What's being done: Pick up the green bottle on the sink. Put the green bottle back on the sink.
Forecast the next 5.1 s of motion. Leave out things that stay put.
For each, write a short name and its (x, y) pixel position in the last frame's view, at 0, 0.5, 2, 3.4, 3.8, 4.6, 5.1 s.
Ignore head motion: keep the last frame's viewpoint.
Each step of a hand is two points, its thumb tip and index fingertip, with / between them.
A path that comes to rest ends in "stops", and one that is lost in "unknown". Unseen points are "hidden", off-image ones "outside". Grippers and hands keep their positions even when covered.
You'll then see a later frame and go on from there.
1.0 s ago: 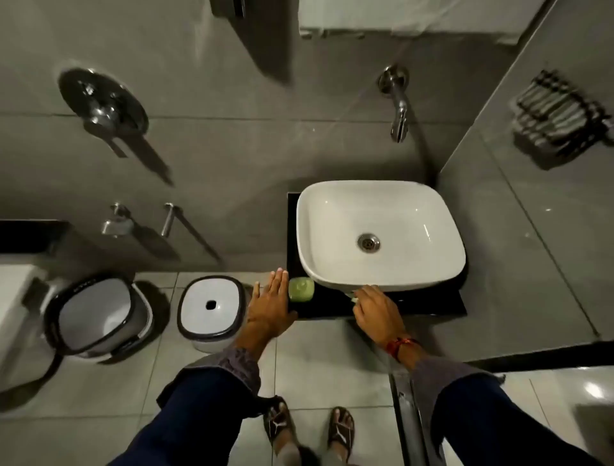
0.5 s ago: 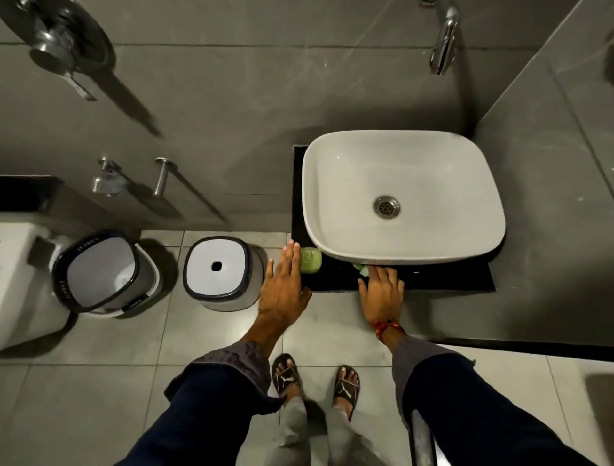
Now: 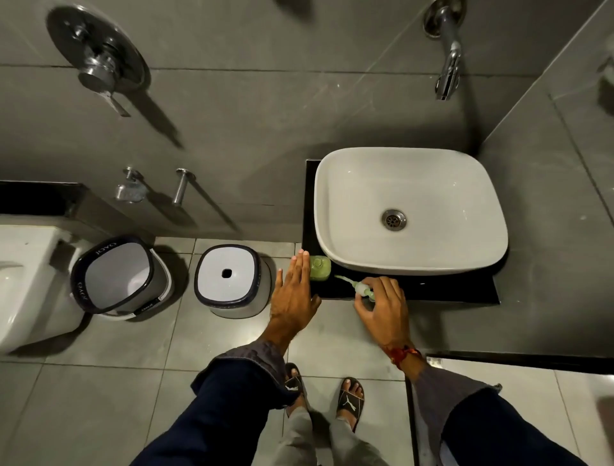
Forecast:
pump dispenser cap with tube: (363, 289) (346, 272) (318, 262) stops
right hand: (362, 297)/(364, 290) (343, 278)/(348, 266) (314, 269)/(317, 249) (313, 267)/(323, 259) (309, 265)/(325, 261) (304, 263)/(323, 255) (321, 276)/(333, 270)

